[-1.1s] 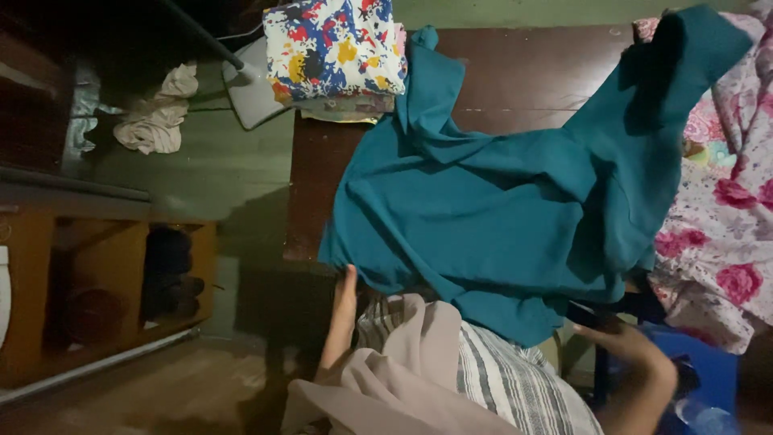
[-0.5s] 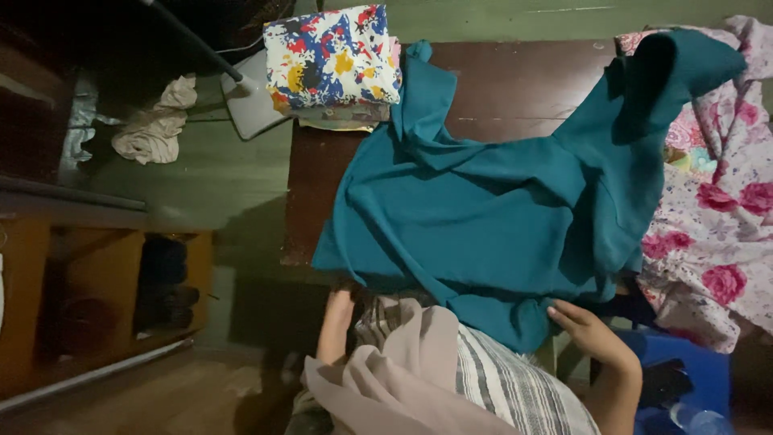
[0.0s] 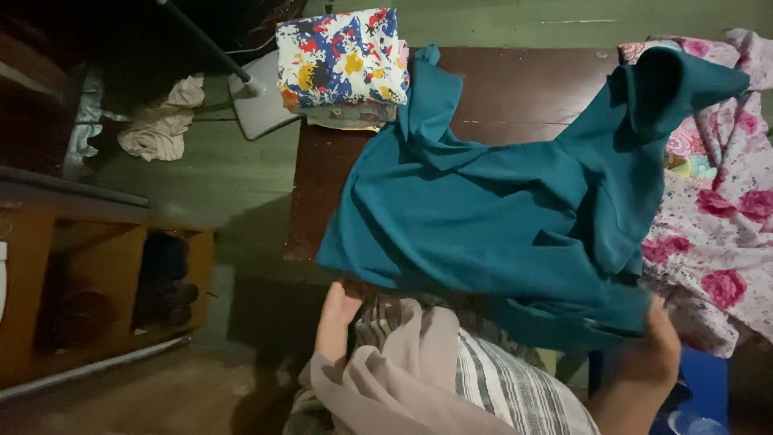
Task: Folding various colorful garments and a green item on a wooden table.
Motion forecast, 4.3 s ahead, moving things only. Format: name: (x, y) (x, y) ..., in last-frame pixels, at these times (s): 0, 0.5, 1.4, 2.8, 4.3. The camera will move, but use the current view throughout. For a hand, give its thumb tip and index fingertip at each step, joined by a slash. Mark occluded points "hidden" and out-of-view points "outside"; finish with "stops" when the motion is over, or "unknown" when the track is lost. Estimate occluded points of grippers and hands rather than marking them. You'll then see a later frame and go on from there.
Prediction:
left hand: (345, 272)/(356, 267) (334, 244)/(336, 244) (360, 215)/(353, 213) (313, 253)/(262, 241) (375, 206)/(352, 187)
right hand: (651, 307)/(631, 286) (595, 244)/(609, 230) (565, 239)/(578, 226) (612, 310)/(611, 304) (541, 235)/(556, 212)

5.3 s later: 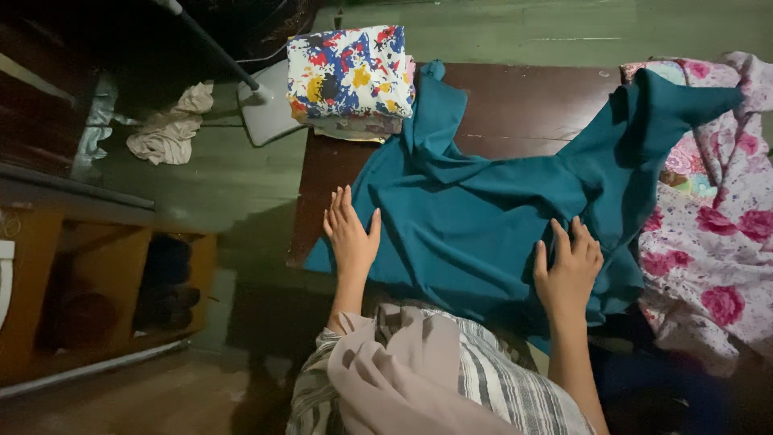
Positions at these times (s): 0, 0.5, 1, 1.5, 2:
left hand: (377, 211)/(346, 187) (369, 210)/(347, 192) (370, 210)/(355, 203) (362, 215)/(352, 218) (333, 249)/(318, 254)

